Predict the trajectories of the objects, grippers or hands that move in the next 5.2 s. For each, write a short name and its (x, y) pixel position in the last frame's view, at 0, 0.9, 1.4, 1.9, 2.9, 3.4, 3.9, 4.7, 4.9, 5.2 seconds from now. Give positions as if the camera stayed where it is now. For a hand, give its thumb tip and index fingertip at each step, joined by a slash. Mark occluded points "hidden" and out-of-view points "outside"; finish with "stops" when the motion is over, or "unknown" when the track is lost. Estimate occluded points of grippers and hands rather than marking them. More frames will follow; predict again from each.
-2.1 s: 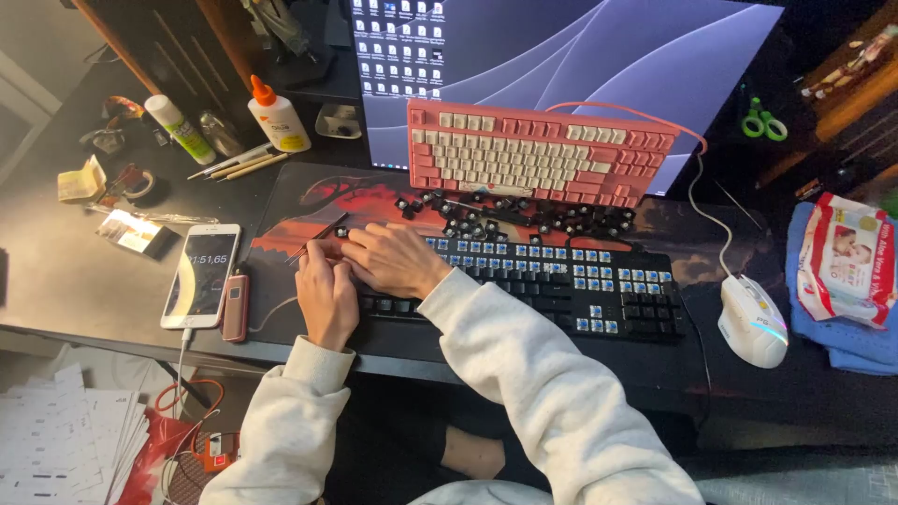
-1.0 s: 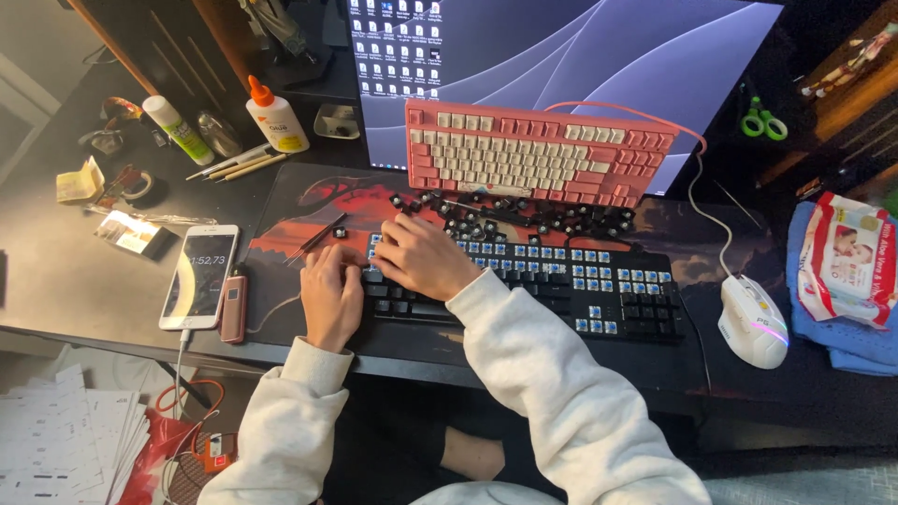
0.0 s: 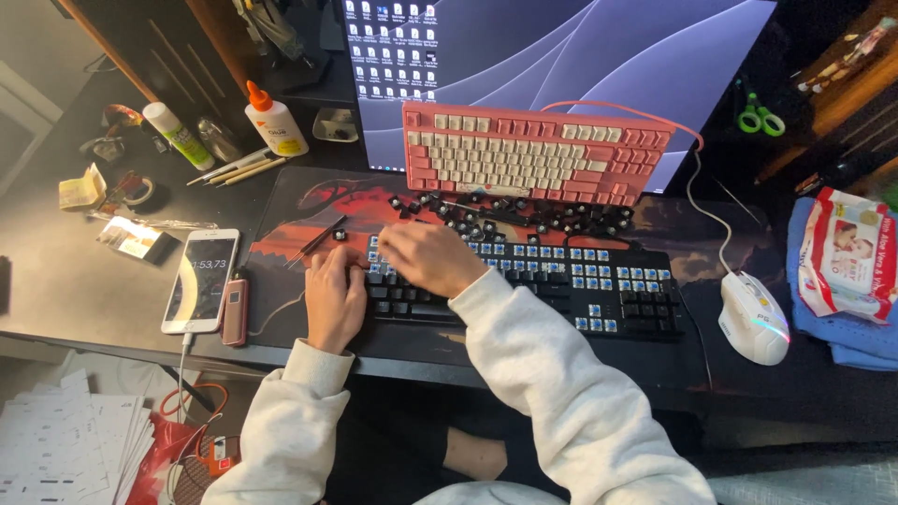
right hand: (381, 250)/(377, 245) (396, 266)/(400, 258) (395, 270)/(397, 263) (385, 262)/(386, 262) (394, 262)/(391, 251) (425, 264)/(420, 257) (407, 263)/(427, 247) (391, 267)/(415, 266) (389, 262)/(408, 262) (391, 263)/(398, 254)

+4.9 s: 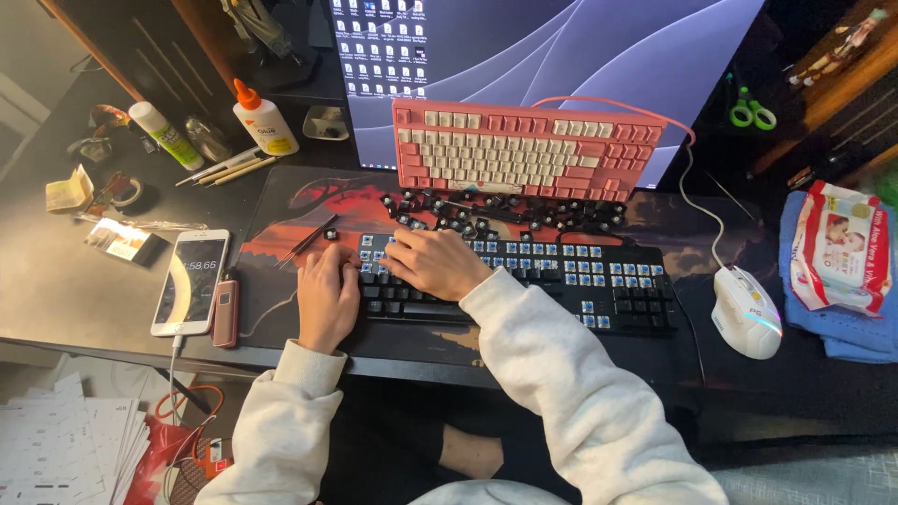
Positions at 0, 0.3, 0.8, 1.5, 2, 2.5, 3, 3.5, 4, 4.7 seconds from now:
right hand: (381, 261)/(400, 261) (383, 262)/(390, 253) (401, 252)/(413, 253) (395, 263)/(412, 262) (394, 264)/(413, 265) (396, 266)/(414, 259) (424, 238)/(449, 228) (419, 261)/(436, 266) (413, 265)/(434, 266) (420, 264)/(437, 258)

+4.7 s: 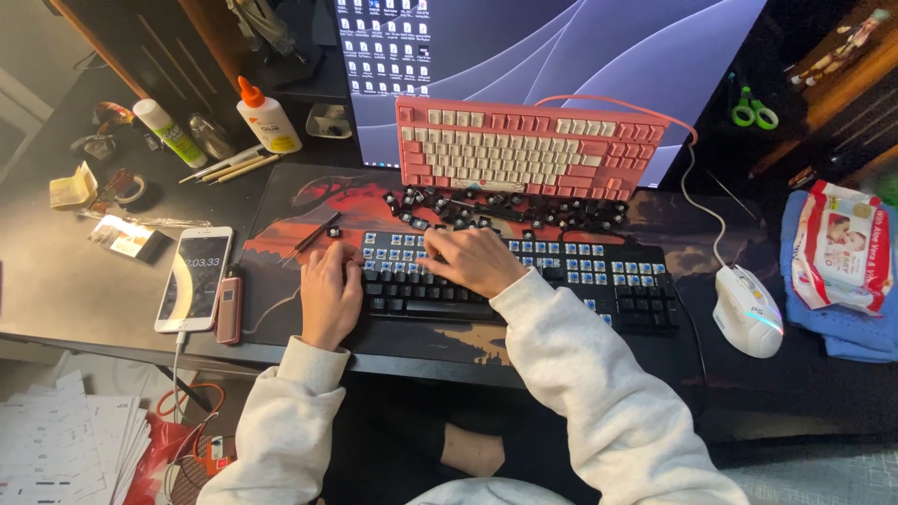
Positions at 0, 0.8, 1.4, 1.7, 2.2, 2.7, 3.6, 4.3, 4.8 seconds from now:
right hand: (423, 262)/(440, 256) (430, 261)/(454, 264) (437, 260)/(458, 259) (450, 255)/(459, 254) (467, 245)/(448, 190) (453, 272)/(464, 271) (447, 262)/(461, 265) (453, 262)/(467, 265) (477, 235)/(469, 214)

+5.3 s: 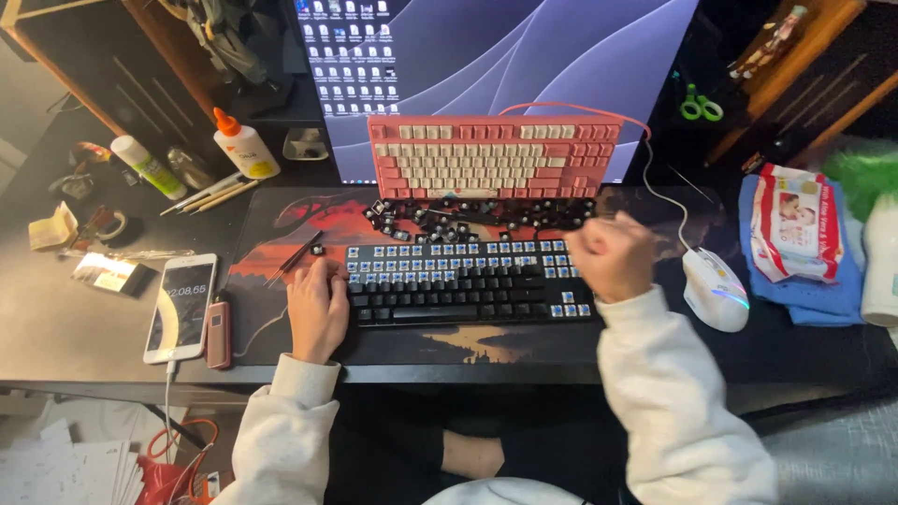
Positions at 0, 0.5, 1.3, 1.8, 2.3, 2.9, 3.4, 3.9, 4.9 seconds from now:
black mechanical keyboard: (494, 282) (493, 284) (463, 295) stops
left hand: (337, 279)/(343, 279) (350, 278)/(341, 283) (470, 310)/(469, 290) (506, 330)/(498, 288) (497, 339)/(490, 294) stops
right hand: (580, 232)/(601, 260) (627, 274)/(643, 265) (600, 254)/(623, 278) (606, 257)/(622, 283) (602, 273)/(621, 298) (567, 225)/(574, 227) (626, 290)/(624, 277) (578, 282)/(581, 285) (540, 304)/(569, 315)

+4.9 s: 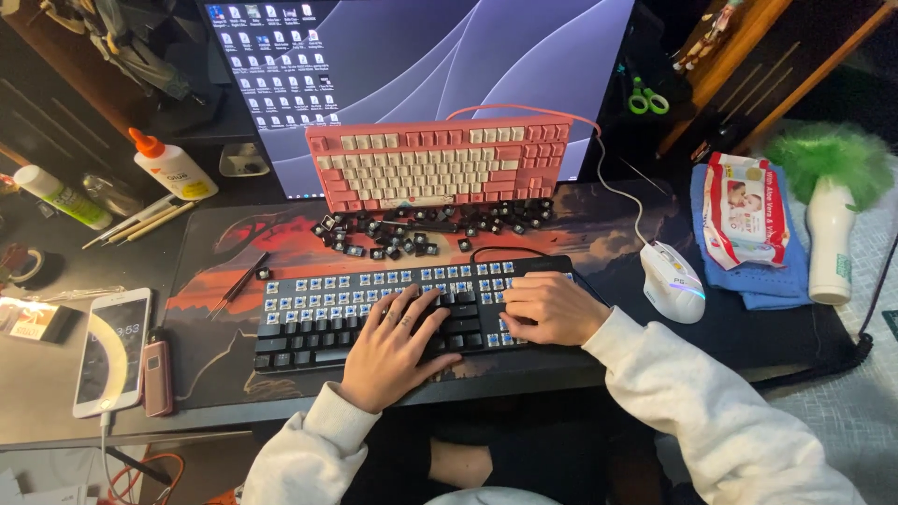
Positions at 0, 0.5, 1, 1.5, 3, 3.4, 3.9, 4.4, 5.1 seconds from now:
right hand: (500, 314)/(530, 322) (505, 305)/(527, 308) (524, 328)/(530, 321) (531, 272)/(524, 262) (552, 331)/(550, 319) (515, 260)/(513, 210) (537, 318)/(541, 301) (530, 312)/(545, 303) (532, 305)/(543, 308)

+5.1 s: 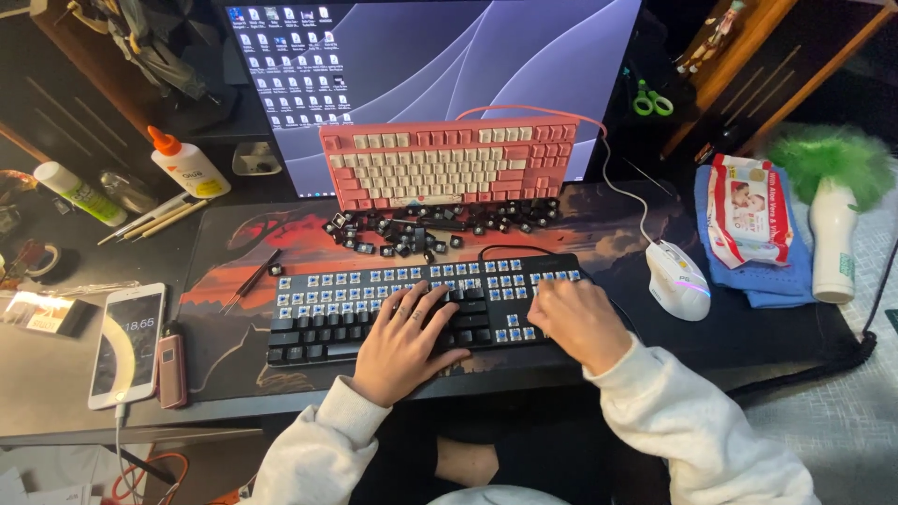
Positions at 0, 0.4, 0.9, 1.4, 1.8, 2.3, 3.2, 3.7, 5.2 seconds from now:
black-handled screwdriver: (434, 224) (434, 224) (434, 224) (437, 222) (487, 216) (603, 260) (608, 249) stops
right hand: (540, 302)/(551, 305) (549, 251)/(554, 186) (569, 294)/(572, 286) (449, 231)/(455, 220) (496, 226)/(496, 216) (614, 289)/(621, 279) (569, 313)/(571, 288) (548, 320)/(558, 295) (561, 290)/(560, 270)

